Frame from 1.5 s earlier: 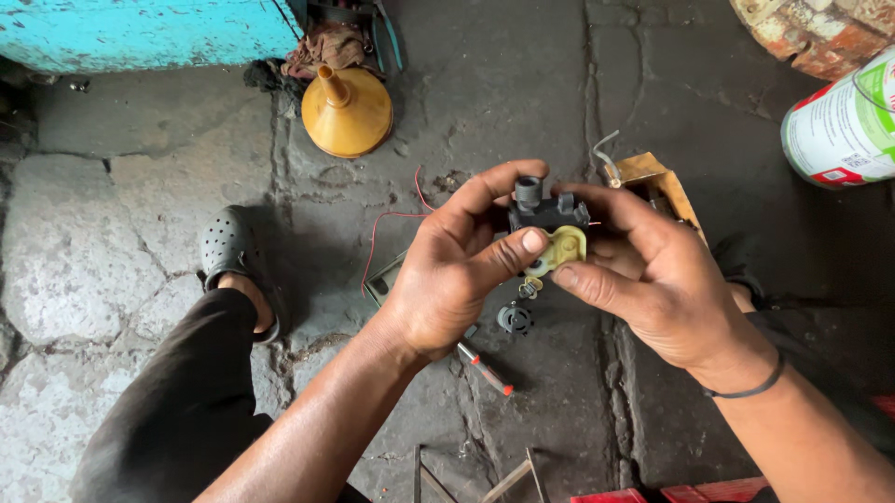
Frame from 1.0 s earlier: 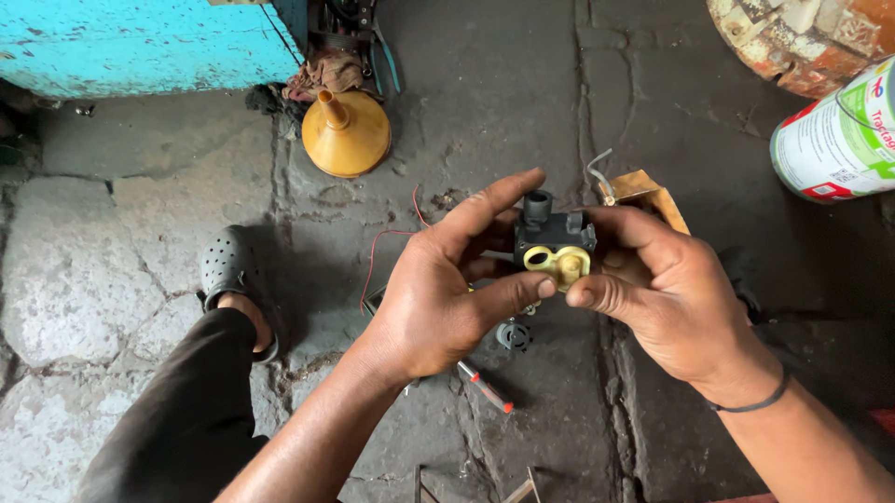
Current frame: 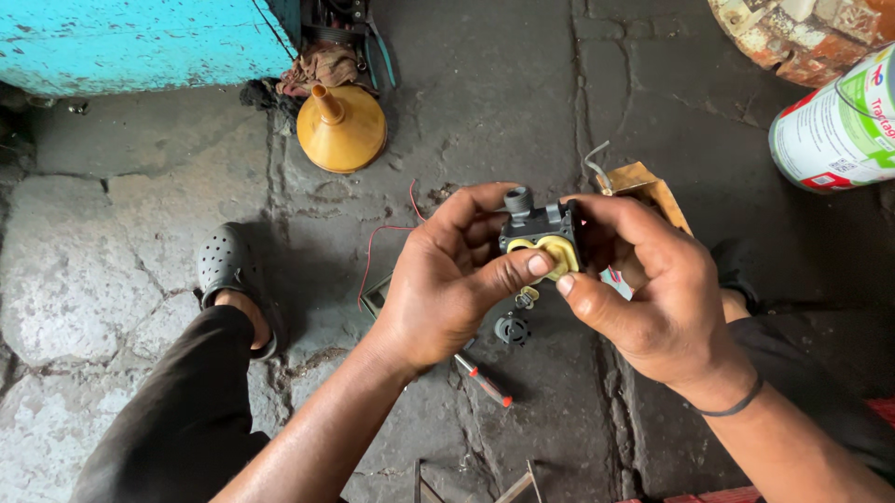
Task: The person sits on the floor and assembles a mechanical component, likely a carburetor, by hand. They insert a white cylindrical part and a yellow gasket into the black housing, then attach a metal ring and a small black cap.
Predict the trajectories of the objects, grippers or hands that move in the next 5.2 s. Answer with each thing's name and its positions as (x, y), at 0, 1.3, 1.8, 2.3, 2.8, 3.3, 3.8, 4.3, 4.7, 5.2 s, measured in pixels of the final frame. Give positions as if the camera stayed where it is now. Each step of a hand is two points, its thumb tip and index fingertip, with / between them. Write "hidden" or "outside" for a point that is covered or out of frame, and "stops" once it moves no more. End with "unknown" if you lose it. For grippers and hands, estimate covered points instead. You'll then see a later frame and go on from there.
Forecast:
black plastic pump housing: (538, 232) (554, 235) (549, 231) (545, 233) (540, 232) (542, 248) (545, 249) (538, 251) (532, 245) (535, 240)
yellow rubber gasket: (544, 254) (559, 256) (549, 253) (551, 252) (541, 239) (534, 226) (547, 222) (552, 235) (557, 240) (553, 228)
left hand: (539, 262)/(525, 198) (561, 278)/(537, 201) (551, 273)/(526, 189) (549, 273)/(525, 200) (541, 258)/(522, 192) (520, 230)/(542, 235) (527, 228)/(534, 228) (536, 245)/(522, 229) (544, 278)/(521, 221) (532, 266)/(509, 211)
right hand: (566, 284)/(564, 210) (574, 268)/(568, 213) (568, 262)/(564, 215) (565, 264)/(554, 217) (573, 245)/(558, 208) (598, 230)/(561, 214) (592, 235)/(566, 205) (577, 260)/(561, 222) (572, 261)/(566, 217) (578, 247)/(569, 201)

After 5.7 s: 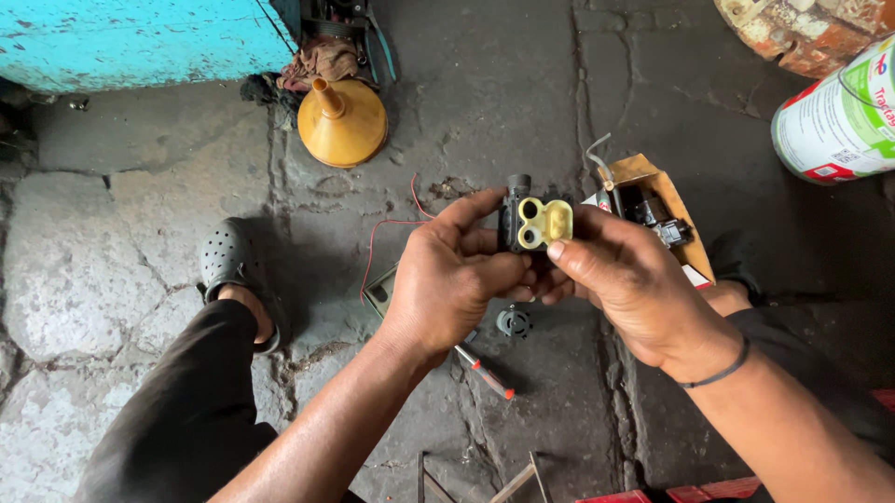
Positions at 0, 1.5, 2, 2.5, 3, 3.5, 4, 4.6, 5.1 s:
yellow rubber gasket: (545, 224) (542, 235) (546, 244) (544, 241) (527, 241) (528, 247) hidden hidden hidden
left hand: (521, 264)/(504, 195) (522, 222)/(503, 192) (542, 243)/(522, 196) (533, 237)/(528, 190) (526, 229)/(528, 201) (471, 195)/(497, 196) (520, 219)/(512, 291) (505, 227)/(527, 254) (512, 237)/(528, 220)
right hand: (559, 246)/(537, 240) (558, 253)/(541, 206) (560, 245)/(552, 200) (543, 259)/(555, 198) (534, 280)/(547, 197) (542, 270)/(571, 197) (536, 280)/(544, 217) (550, 266)/(576, 181) (549, 271)/(574, 194)

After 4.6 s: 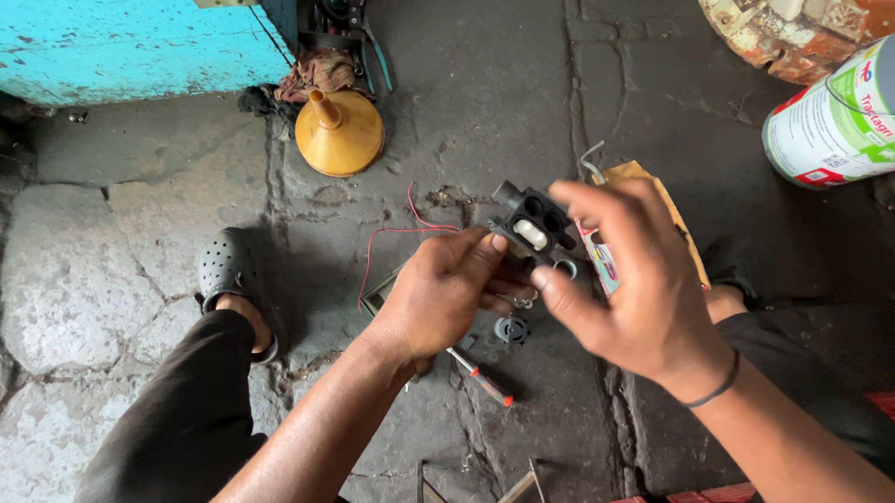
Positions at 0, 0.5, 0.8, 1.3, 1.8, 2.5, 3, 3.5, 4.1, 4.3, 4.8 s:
black plastic pump housing: (534, 231) (539, 230) (541, 232) (538, 234) (539, 234) (508, 278) (483, 245) (387, 207) (416, 212) (418, 215) (434, 223)
yellow rubber gasket with white valve: (527, 294) (527, 294) (527, 294) (527, 294) (527, 294) (527, 294) (527, 294) (527, 294) (532, 289) (529, 293) (560, 279)
left hand: (498, 234)/(521, 259) (505, 244)/(521, 226) (498, 223)/(517, 237) (496, 225)/(522, 230) (494, 227)/(519, 235) (512, 210)/(510, 252) (485, 211)/(497, 217) (350, 166)/(380, 172) (383, 168)/(408, 182) (388, 172)/(409, 184) (404, 176)/(423, 195)
right hand: (542, 272)/(565, 188) (542, 276)/(565, 200) (534, 277)/(563, 202) (531, 281)/(563, 205) (531, 279)/(558, 205) (511, 313)/(514, 242) (513, 290)/(533, 210) (531, 252)/(537, 242) (537, 296)/(530, 285) (534, 288)/(531, 283) (563, 268)/(569, 266)

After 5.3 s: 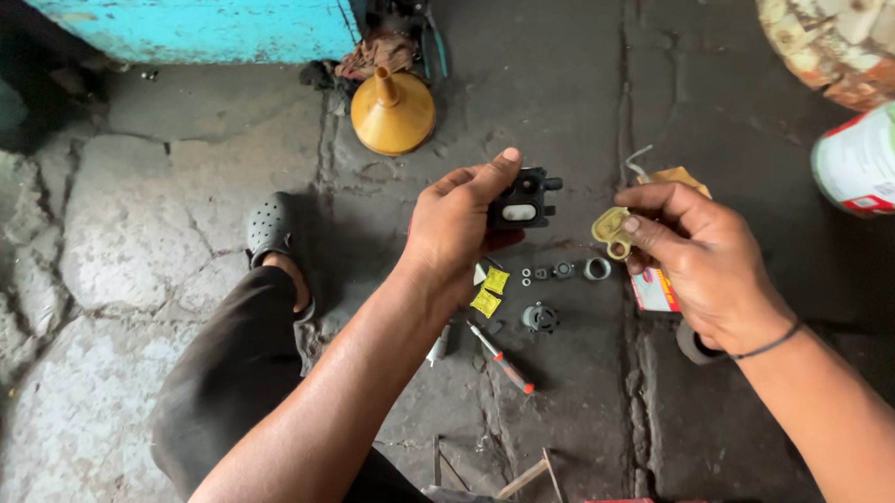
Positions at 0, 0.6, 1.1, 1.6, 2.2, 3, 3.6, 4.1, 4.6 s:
black plastic pump housing: (519, 198) (492, 229) (482, 251) (491, 244) (507, 223) (545, 218) (548, 218) stops
yellow rubber gasket: hidden hidden (499, 258) (518, 237) hidden hidden hidden hidden hidden
yellow rubber gasket with white valve: (613, 231) (609, 210) (619, 220) (623, 211) (601, 210) (571, 220) (584, 215) (589, 211) (574, 215)
left hand: (510, 156)/(514, 177) (467, 179)/(508, 185) (478, 162)/(553, 215) (482, 161)/(525, 204) (492, 174)/(511, 193) (525, 184)/(541, 206) (524, 182)/(539, 203) (525, 185)/(539, 203) (543, 198)/(552, 206)
right hand: (628, 224)/(619, 205) (633, 215)/(614, 186) (644, 243)/(606, 207) (638, 250)/(610, 204) (607, 236)/(592, 205) (590, 240)/(585, 234) (608, 219)/(594, 208) (610, 226)/(600, 202) (566, 243)/(576, 206)

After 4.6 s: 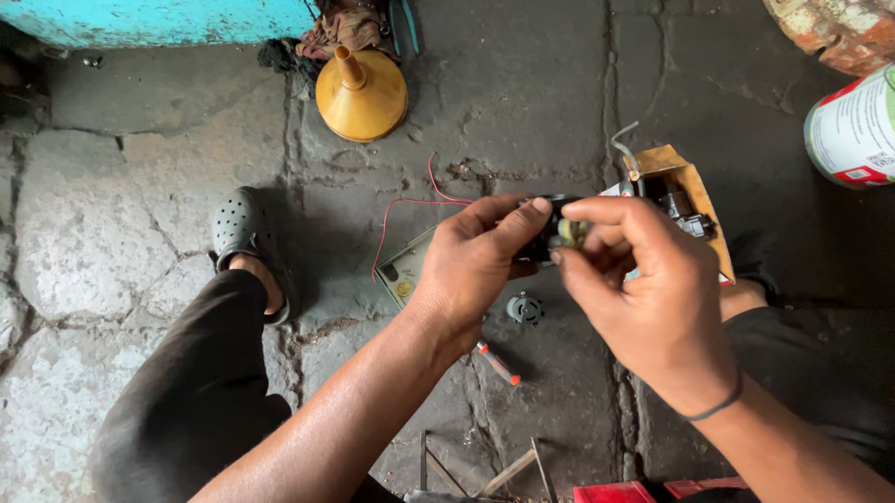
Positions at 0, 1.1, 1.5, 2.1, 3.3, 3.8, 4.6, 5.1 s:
black plastic pump housing: (545, 228) (554, 234) (564, 237) (567, 237) (598, 231) (597, 240) (594, 245) (592, 246)
yellow rubber gasket: hidden hidden hidden hidden (590, 258) (589, 270) stops
yellow rubber gasket with white valve: (571, 232) (568, 210) (573, 206) (577, 209) (609, 195) (601, 205) (601, 204) (595, 211)
left hand: (537, 201)/(548, 206) (529, 182)/(545, 218) (527, 185)/(551, 229) (527, 179)/(546, 243) (583, 283)/(586, 184) (587, 302)/(592, 187) (579, 306)/(590, 193) (582, 306)/(585, 194)
right hand: (563, 253)/(574, 212) (576, 251)/(583, 213) (563, 280)/(591, 199) (571, 275)/(590, 196) (602, 282)/(614, 186) (596, 288)/(616, 200) (587, 290)/(617, 200) (589, 297)/(611, 208)

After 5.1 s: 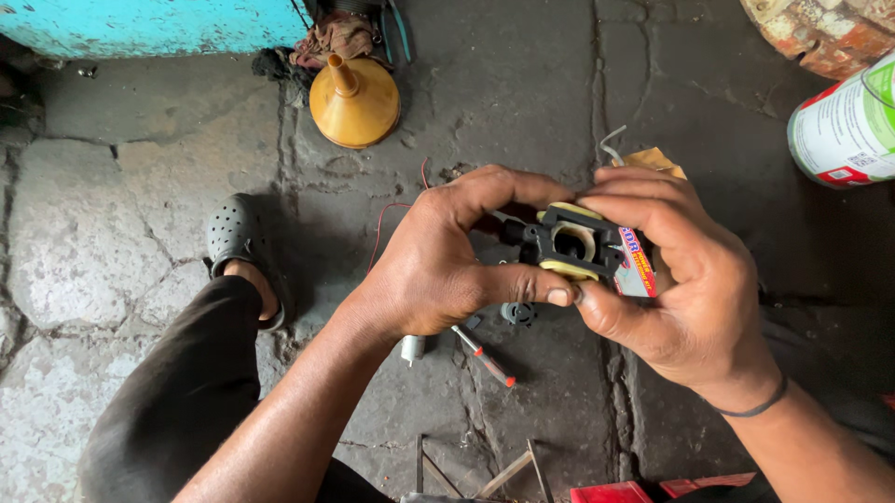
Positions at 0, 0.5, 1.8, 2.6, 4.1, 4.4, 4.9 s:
black plastic pump housing: (573, 245) (575, 239) (586, 241) (586, 255) (575, 229) (532, 206) (563, 216)
yellow rubber gasket with white valve: (575, 211) (578, 203) (587, 210) (606, 221) (580, 204) (547, 215) (566, 243)
left hand: (565, 304)/(566, 195) (566, 298)/(560, 197) (573, 293)/(576, 215) (569, 308)/(582, 210) (527, 175)/(557, 233) (545, 233)/(534, 204) (563, 267)/(548, 209)
right hand: (571, 295)/(591, 207) (575, 294)/(584, 201) (596, 294)/(601, 219) (578, 289)/(617, 211) (591, 252)/(602, 197) (592, 250)/(627, 150) (588, 265)/(584, 183)

